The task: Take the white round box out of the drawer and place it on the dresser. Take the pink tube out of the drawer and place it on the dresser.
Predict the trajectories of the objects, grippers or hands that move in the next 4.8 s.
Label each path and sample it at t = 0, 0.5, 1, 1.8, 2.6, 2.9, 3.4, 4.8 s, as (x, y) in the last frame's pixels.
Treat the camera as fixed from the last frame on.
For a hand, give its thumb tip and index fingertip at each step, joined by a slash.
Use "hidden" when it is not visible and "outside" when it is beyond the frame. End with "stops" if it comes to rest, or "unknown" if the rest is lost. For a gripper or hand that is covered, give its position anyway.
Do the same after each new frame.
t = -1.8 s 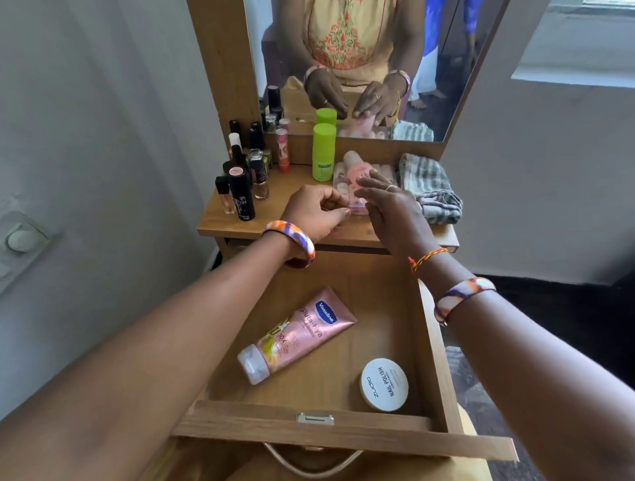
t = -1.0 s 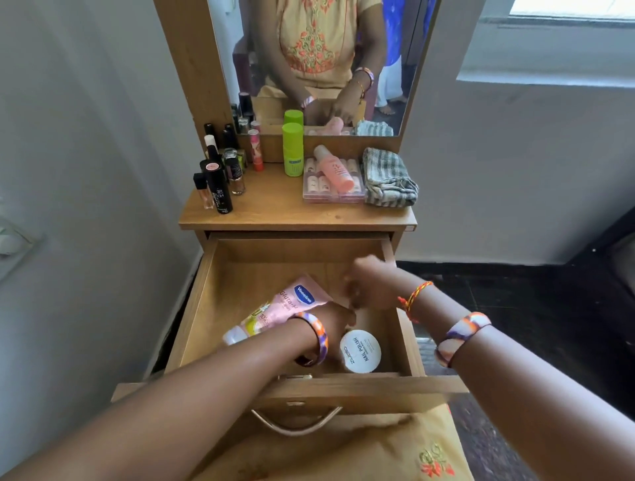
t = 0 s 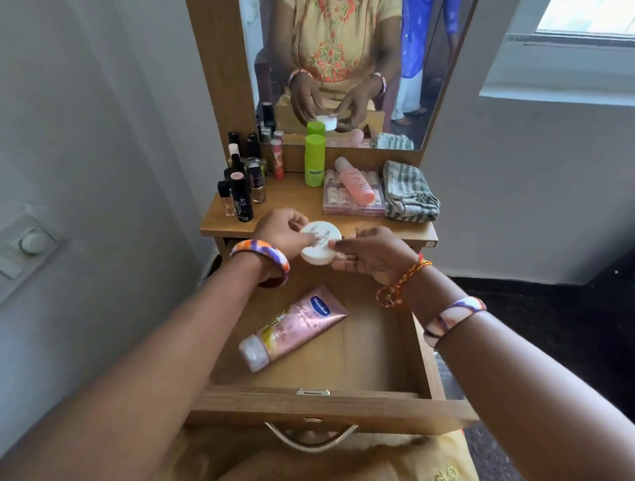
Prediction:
white round box: (319, 242) (298, 211) (295, 191) (287, 174) stops
pink Vaseline tube: (295, 326) (295, 326) (295, 326) (287, 333) (328, 196) (324, 183) (323, 177) (326, 178)
left hand: (315, 237)/(308, 227) (301, 232)/(294, 227) (292, 208)/(288, 205) (302, 237)/(304, 235) (323, 228)/(314, 172) (308, 206)/(309, 161) (303, 189)/(307, 154) (344, 251)/(358, 210)
right hand: (327, 248)/(334, 246) (306, 222)/(310, 226) (307, 212)/(303, 208) (324, 331)/(295, 295) (356, 201)/(343, 161) (348, 194)/(331, 155) (343, 180)/(326, 146) (417, 213)/(409, 197)

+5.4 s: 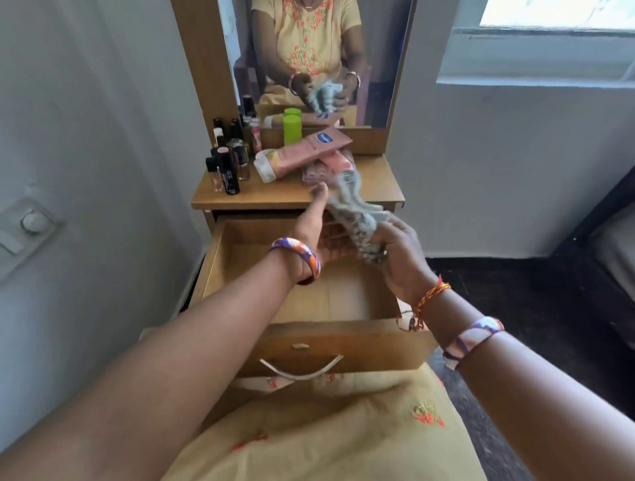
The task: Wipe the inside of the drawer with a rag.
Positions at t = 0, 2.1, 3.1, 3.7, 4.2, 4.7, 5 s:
grey checked rag: (357, 216) (240, 272) (309, 266) (240, 257) (244, 270) (251, 297) (323, 278)
left hand: (327, 186)/(355, 212) (214, 278)/(202, 262) (219, 280)/(205, 260) (220, 274)/(205, 258) (219, 265)/(207, 262) (218, 259)/(207, 261) (216, 258)/(205, 261)
right hand: (369, 238)/(360, 221) (244, 297)/(245, 267) (313, 269)/(328, 248) (233, 281)/(238, 249) (246, 296)/(239, 263) (268, 329)/(241, 305) (316, 295)/(336, 261)

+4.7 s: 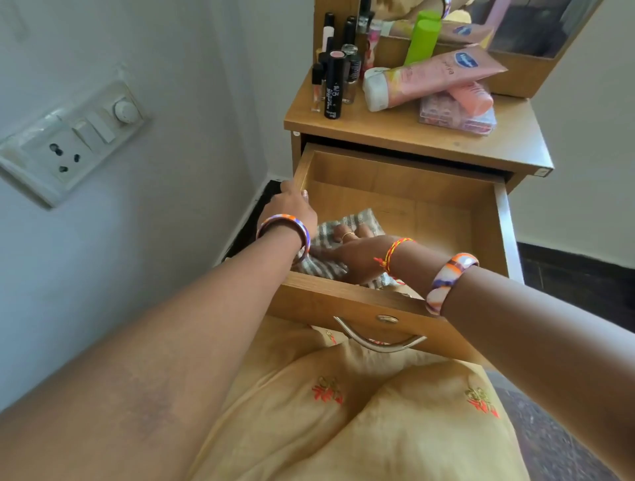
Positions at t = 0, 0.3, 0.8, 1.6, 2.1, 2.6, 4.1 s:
grey checked rag: (345, 248) (433, 241) (327, 259) (297, 252) (403, 279) (364, 272) (483, 257)
left hand: (301, 193)/(287, 192) (299, 191)/(285, 191) (299, 190)/(284, 192) (294, 186)/(283, 203) (295, 186)/(288, 207) (296, 187)/(285, 205) (395, 227)/(387, 212)
right hand: (341, 281)/(314, 248) (400, 258)/(428, 224) (347, 265)/(365, 286) (342, 260)/(350, 277) (402, 311)/(388, 297) (382, 257)/(396, 284) (473, 279)/(511, 244)

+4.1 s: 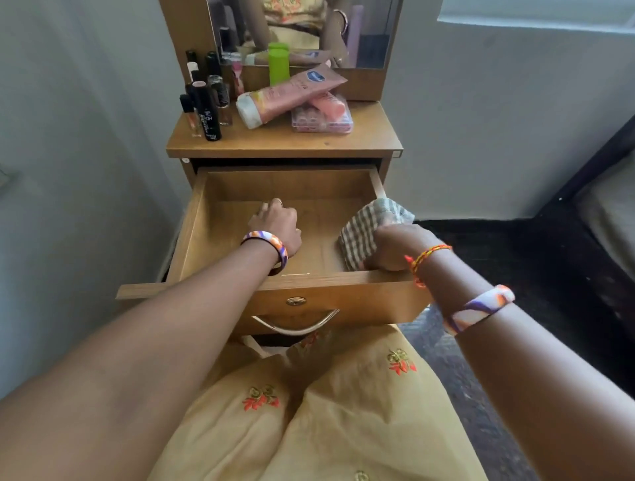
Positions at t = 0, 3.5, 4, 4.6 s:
grey checked rag: (372, 231) (228, 182) (176, 270) (259, 264)
left hand: (297, 224)/(288, 213) (184, 198)/(184, 223) (132, 185)/(191, 230) (185, 195)/(190, 212)
right hand: (368, 251)/(391, 215) (213, 201)/(219, 173) (216, 271)/(159, 277) (242, 268)/(230, 270)

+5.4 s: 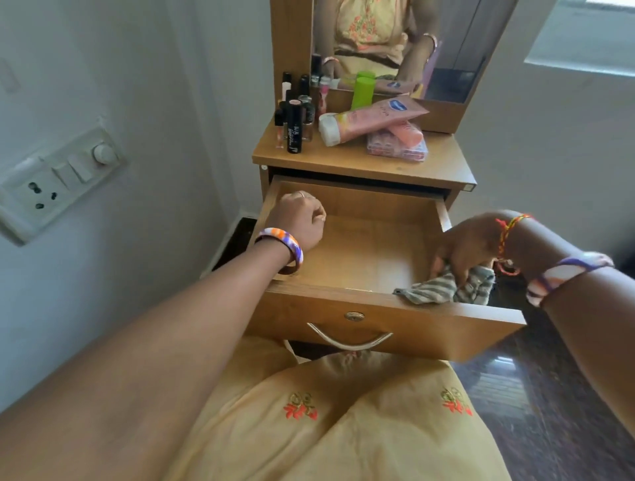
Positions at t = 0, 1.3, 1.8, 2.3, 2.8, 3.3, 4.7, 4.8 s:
grey checked rag: (451, 287) (364, 249) (344, 257) (305, 231) (314, 234) (397, 255) (334, 243) (332, 248)
left hand: (319, 208)/(321, 209) (269, 225)/(249, 214) (267, 234)/(256, 228) (269, 234)/(255, 225) (266, 235)/(253, 223) (269, 240)/(255, 228) (335, 225)/(324, 230) (329, 229)/(316, 233)
right hand: (465, 287)/(444, 299) (362, 245)/(361, 241) (322, 253)/(345, 254) (312, 260)/(309, 240) (306, 251)/(303, 222) (401, 259)/(401, 257) (345, 235)/(339, 236) (354, 253)/(348, 251)

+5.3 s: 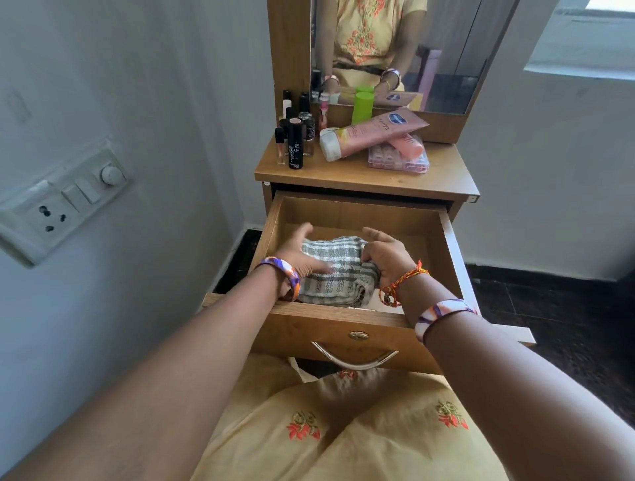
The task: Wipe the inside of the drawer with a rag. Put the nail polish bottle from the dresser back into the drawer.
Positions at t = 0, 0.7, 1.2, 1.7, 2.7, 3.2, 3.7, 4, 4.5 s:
grey checked rag: (337, 270) (334, 270) (333, 259) (345, 245) (462, 173) (449, 153) (448, 145) hidden hidden
left hand: (333, 270)/(311, 228) (320, 270)/(306, 239) (310, 255)/(303, 238) (334, 229)/(324, 227) (417, 194)/(420, 169) (380, 171)/(398, 166) (378, 179)/(400, 172) (384, 146)/(389, 144) (277, 70)/(273, 77)
right hand: (364, 262)/(359, 233) (355, 268)/(349, 229) (352, 253)/(351, 243) (368, 219)/(357, 230) (460, 159)/(471, 163) (443, 164)/(440, 158) (447, 156)/(447, 141) (412, 121)/(404, 108) (322, 68)/(304, 65)

